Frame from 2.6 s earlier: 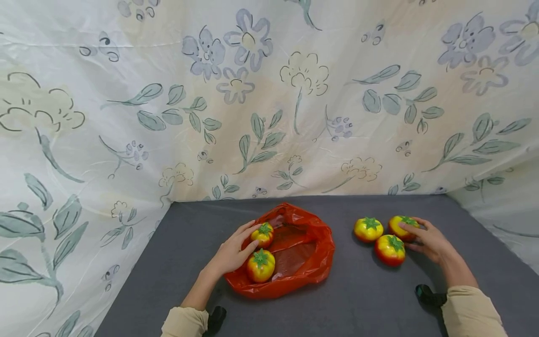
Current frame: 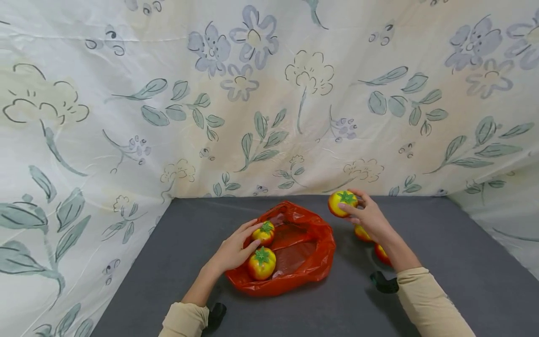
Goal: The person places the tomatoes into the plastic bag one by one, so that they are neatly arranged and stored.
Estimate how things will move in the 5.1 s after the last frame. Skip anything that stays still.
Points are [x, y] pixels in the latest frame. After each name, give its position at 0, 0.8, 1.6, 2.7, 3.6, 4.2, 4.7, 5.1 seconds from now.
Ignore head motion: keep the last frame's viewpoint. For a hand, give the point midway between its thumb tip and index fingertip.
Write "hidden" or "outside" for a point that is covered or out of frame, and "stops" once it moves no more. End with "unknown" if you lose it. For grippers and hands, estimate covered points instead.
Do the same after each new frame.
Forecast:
yellow-red tomato: [343, 203] [326, 209] [311, 212] [292, 223] [287, 229] stops
right hand: [347, 196] [328, 203] [314, 206] [292, 219] [286, 226] [286, 225] [286, 222] [290, 212]

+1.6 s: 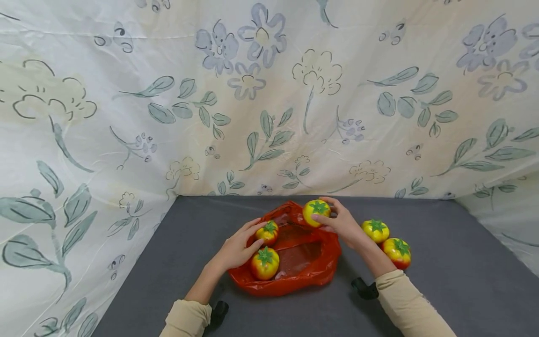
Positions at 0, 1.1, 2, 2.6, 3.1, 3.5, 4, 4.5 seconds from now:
yellow-red tomato: [317, 213] [297, 223] [292, 229] stops
right hand: [319, 207] [296, 219] [290, 226] [291, 225] [291, 222] [295, 212] [305, 203] [320, 196]

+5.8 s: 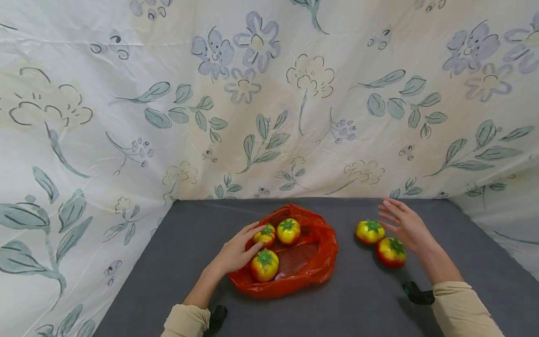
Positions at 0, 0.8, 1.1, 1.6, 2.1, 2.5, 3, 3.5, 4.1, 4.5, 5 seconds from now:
right hand: [386, 199] [402, 223] [394, 232] [389, 238] [391, 241] [393, 241] [390, 241] [394, 239] [403, 235] [398, 236] [395, 236]

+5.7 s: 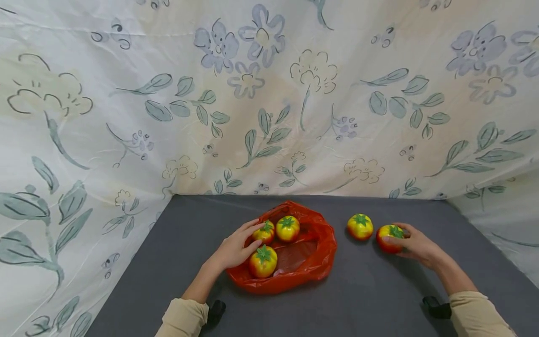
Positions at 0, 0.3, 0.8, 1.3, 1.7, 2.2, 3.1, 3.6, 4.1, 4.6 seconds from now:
yellow-red tomato: [391, 239] [395, 234] [395, 223] [385, 215] [370, 210] [352, 207] [313, 220] [297, 237] [291, 246] [290, 250]
right hand: [393, 231] [399, 227] [399, 216] [389, 207] [374, 202] [353, 200] [311, 216] [296, 233] [290, 241] [288, 246]

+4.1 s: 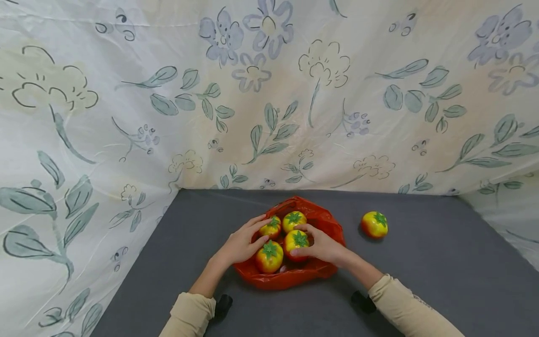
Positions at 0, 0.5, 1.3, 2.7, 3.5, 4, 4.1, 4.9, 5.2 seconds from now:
right hand: [295, 239] [294, 245] [308, 229] [385, 188] [401, 204] [389, 211] [387, 212] [377, 216] [384, 213]

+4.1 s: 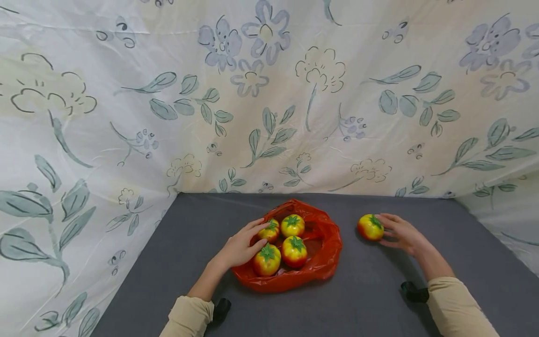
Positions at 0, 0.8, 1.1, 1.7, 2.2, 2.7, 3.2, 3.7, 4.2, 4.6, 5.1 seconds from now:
yellow-red tomato: [371, 227] [371, 227] [376, 223] [373, 214] [358, 208] [335, 208] [315, 223] [313, 232] [314, 235] [314, 240] [314, 241]
right hand: [384, 216] [375, 220] [381, 217] [378, 205] [361, 198] [336, 200] [315, 216] [312, 224] [313, 229] [312, 233] [310, 234]

